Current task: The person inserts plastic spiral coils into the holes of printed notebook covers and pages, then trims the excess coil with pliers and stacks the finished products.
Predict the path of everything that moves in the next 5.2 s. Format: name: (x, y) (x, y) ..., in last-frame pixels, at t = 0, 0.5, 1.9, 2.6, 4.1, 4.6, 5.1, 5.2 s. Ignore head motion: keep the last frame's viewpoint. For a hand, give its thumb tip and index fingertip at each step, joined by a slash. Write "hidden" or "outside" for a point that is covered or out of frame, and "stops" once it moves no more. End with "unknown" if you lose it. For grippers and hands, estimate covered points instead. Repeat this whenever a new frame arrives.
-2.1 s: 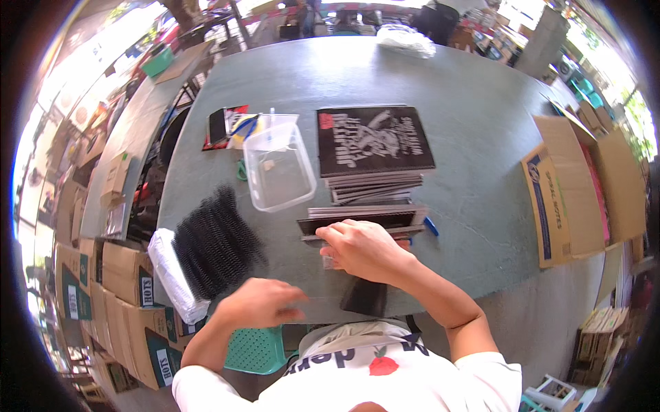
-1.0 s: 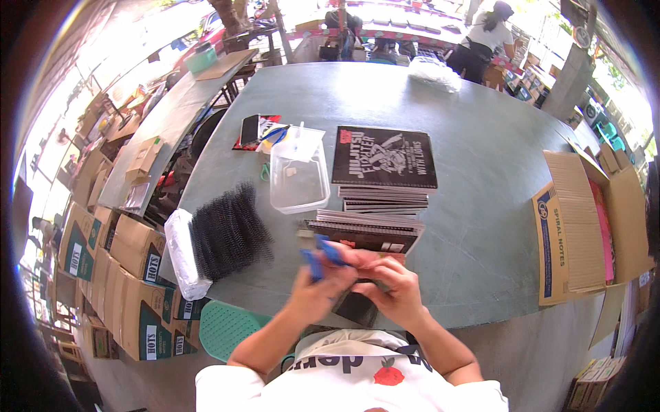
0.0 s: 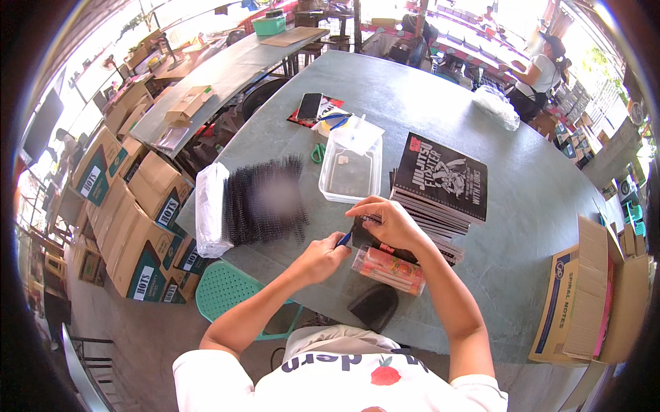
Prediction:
blue-handled pliers: (345, 238) (343, 255) (327, 277) stops
black jiu-jitsu notebook: (390, 239) (400, 240) (548, 283) (497, 292) stops
black jiu-jitsu notebook: (404, 238) (404, 238) (404, 238) (394, 242) (409, 245) stops
black plastic spiral coil: hidden hidden hidden (296, 207) (328, 236) (347, 238) stops
left hand: (345, 249)/(342, 242) (348, 247)/(359, 251) (314, 211)/(299, 203) (304, 202)/(294, 201) (331, 248)/(338, 230) (349, 245)/(354, 234) (353, 232)/(351, 229) (352, 234)/(351, 234)
right hand: (365, 230)/(347, 217) (363, 226)/(365, 216) (519, 282)/(531, 270) (439, 233)/(445, 226) (370, 250)/(373, 235) (369, 242)/(372, 230) stops

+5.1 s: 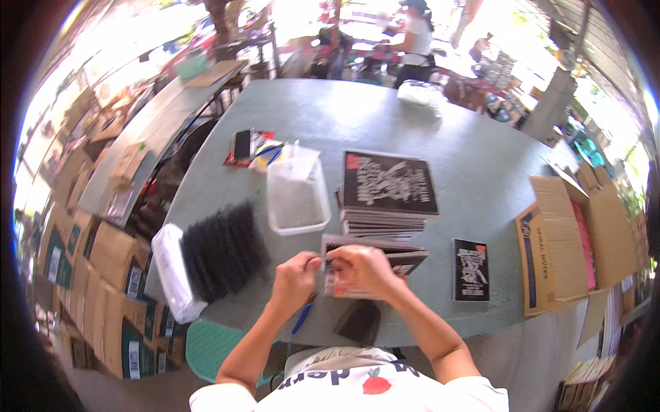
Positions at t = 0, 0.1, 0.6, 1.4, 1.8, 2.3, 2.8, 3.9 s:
black rubber pad: (359, 321) (359, 321) (359, 321) (368, 332) (331, 289) (328, 295) (342, 284) (373, 295)
black jiu-jitsu notebook: (373, 263) (375, 262) (371, 260) (367, 265) (368, 266) (359, 266) (361, 264) (345, 264)
black plastic spiral coil: (309, 266) (313, 264) (304, 253) (301, 267) (298, 263) (282, 260) (312, 248) (359, 254)
left hand: (315, 262)/(313, 260) (315, 264)/(314, 264) (308, 265)/(306, 255) (366, 322)/(366, 296) (317, 275)/(319, 261) (318, 281)/(326, 270) (328, 279)/(333, 267) (361, 275)/(369, 265)
right hand: (335, 267)/(332, 257) (331, 266)/(331, 259) (326, 259)/(330, 249) (328, 266)/(328, 256) (364, 271)/(366, 262) (355, 271)/(349, 263) (370, 274)/(364, 261) (391, 270)/(386, 265)

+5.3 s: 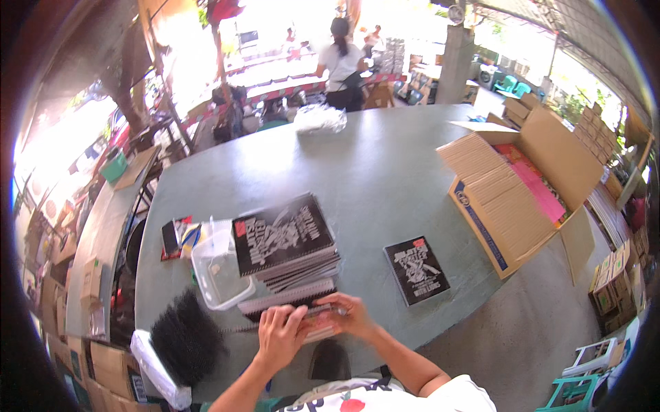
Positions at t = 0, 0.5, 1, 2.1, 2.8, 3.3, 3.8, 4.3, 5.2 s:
blue-handled pliers: (268, 384) (268, 384) (268, 384) hidden (262, 365) (229, 349) (226, 345) (227, 360) (252, 359)
black jiu-jitsu notebook: (296, 316) (296, 316) (297, 312) (301, 318) (301, 317) (286, 319) (261, 325) (266, 327) (335, 297)
black plastic spiral coil: (276, 322) (283, 322) (277, 318) (283, 320) (287, 319) (272, 309) (265, 313) (270, 316) (349, 284)
left hand: (306, 328)/(303, 315) (309, 323)/(302, 309) (307, 316)/(304, 309) (332, 316)/(330, 309) (260, 376)/(251, 358) (251, 350)/(246, 347) (253, 342)/(256, 338) (249, 337)/(263, 337) (267, 369)/(259, 357)
right hand: (321, 314)/(317, 304) (322, 315)/(324, 304) (328, 313)/(327, 304) (331, 318)/(328, 309) (325, 314)/(319, 299) (252, 323)/(249, 315) (252, 319)/(236, 318) (250, 320)/(248, 310) (382, 282)/(363, 279)

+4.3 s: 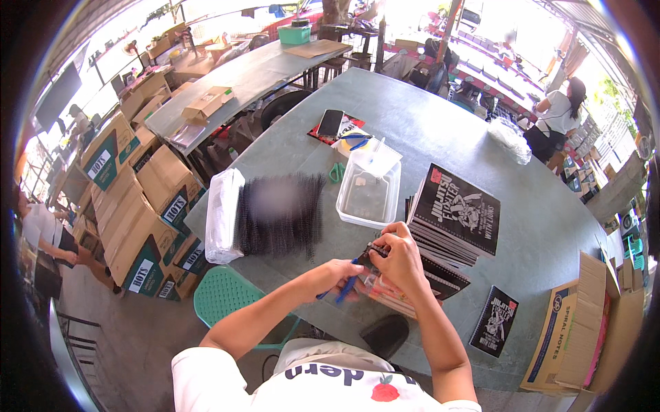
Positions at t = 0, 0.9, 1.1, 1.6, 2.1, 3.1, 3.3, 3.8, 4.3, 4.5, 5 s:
blue-handled pliers: (349, 278) (334, 286) (331, 279) (330, 278) (323, 282) stops
black jiu-jitsu notebook: (404, 276) (466, 298) (501, 320) (489, 325) (496, 323) stops
black jiu-jitsu notebook: (438, 276) (438, 276) (438, 276) (438, 276) (424, 272) (432, 268) (428, 273) (432, 276) (432, 276) (433, 276) (427, 273)
black plastic spiral coil: (407, 268) (476, 296) (481, 308) (470, 314) (482, 316) stops
black plastic spiral coil: hidden hidden hidden hidden hidden (276, 204) (319, 238) (341, 251) (362, 263) (361, 262) (351, 252)
left hand: (357, 266)/(364, 273) (329, 298)/(331, 282) (326, 288)/(328, 271) (327, 283)/(320, 262) (381, 280)/(378, 248) (271, 190)/(271, 185) (315, 227)/(325, 217) (348, 258)/(348, 247) (369, 266)/(370, 259) (371, 264)/(369, 260) (362, 257)/(362, 249)
right hand: (372, 253)/(377, 243) (492, 312)/(487, 299) (519, 341)/(525, 329) (497, 343)/(501, 337) (468, 268)/(463, 265) (390, 260)/(401, 236) (393, 258)/(397, 241) (376, 262)/(386, 255) (387, 265)/(386, 256) stops

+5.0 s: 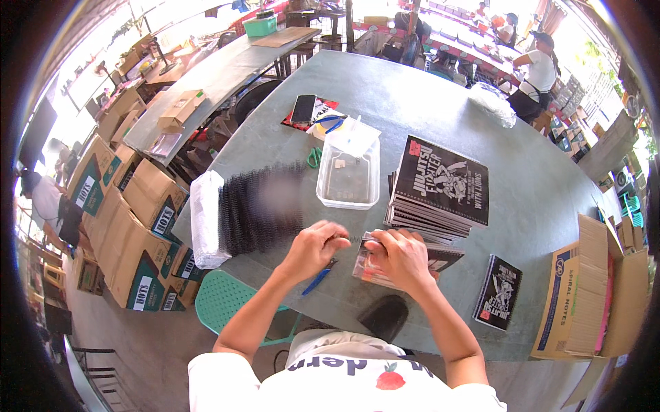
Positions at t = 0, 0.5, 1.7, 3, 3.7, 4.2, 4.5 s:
black rubber pad: (384, 317) (384, 317) (366, 274) (399, 277) (421, 279) (390, 312) (390, 312)
black jiu-jitsu notebook: (412, 253) (414, 254) (408, 250) (397, 244) (395, 248) (407, 254) (404, 253)
black plastic spiral coil: (335, 238) (339, 232) (341, 232) (391, 227) (393, 234) (389, 250) (390, 246)
left hand: (347, 241)/(346, 233) (353, 251)/(350, 235) (364, 255)/(371, 241) (392, 262)/(401, 250) (408, 268)/(416, 257) (408, 261)/(408, 252) (415, 262)/(416, 249)
right hand: (373, 250)/(372, 235) (371, 243)/(374, 231) (393, 247)/(396, 235) (429, 264)/(426, 257) (439, 258)/(422, 254) (426, 270)/(426, 256) (430, 269)/(431, 258)

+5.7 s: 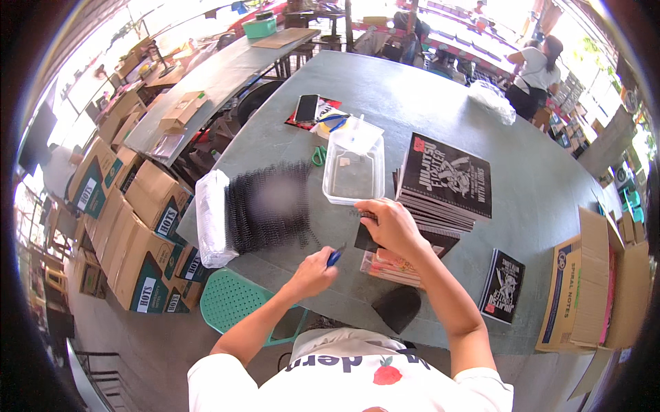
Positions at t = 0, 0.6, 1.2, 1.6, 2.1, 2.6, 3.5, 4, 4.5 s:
blue-handled pliers: (335, 256) (348, 234) (346, 254) (344, 245) (335, 248) (334, 251) (347, 257) stops
black jiu-jitsu notebook: (404, 235) (404, 237) (402, 238) (410, 234) (549, 268) (503, 285) (510, 286) stops
black plastic spiral coil: (397, 224) (402, 227) (405, 233) (412, 229) (553, 269) (481, 280) (499, 261) (499, 261) hidden
left hand: (328, 270)/(331, 255) (350, 246)/(348, 240) (350, 242)/(355, 237) (349, 255)/(350, 245) (344, 257)/(340, 248) (342, 257)/(334, 240) (366, 218)/(363, 203) (381, 222)/(378, 207) (383, 219)/(380, 210)
right hand: (364, 222)/(359, 206) (364, 225)/(348, 218) (363, 225)/(364, 213) (407, 244)/(405, 223) (543, 276)/(554, 260) (480, 273)/(491, 270) (416, 201)/(413, 175) (421, 203)/(412, 182) (431, 201)/(417, 180)

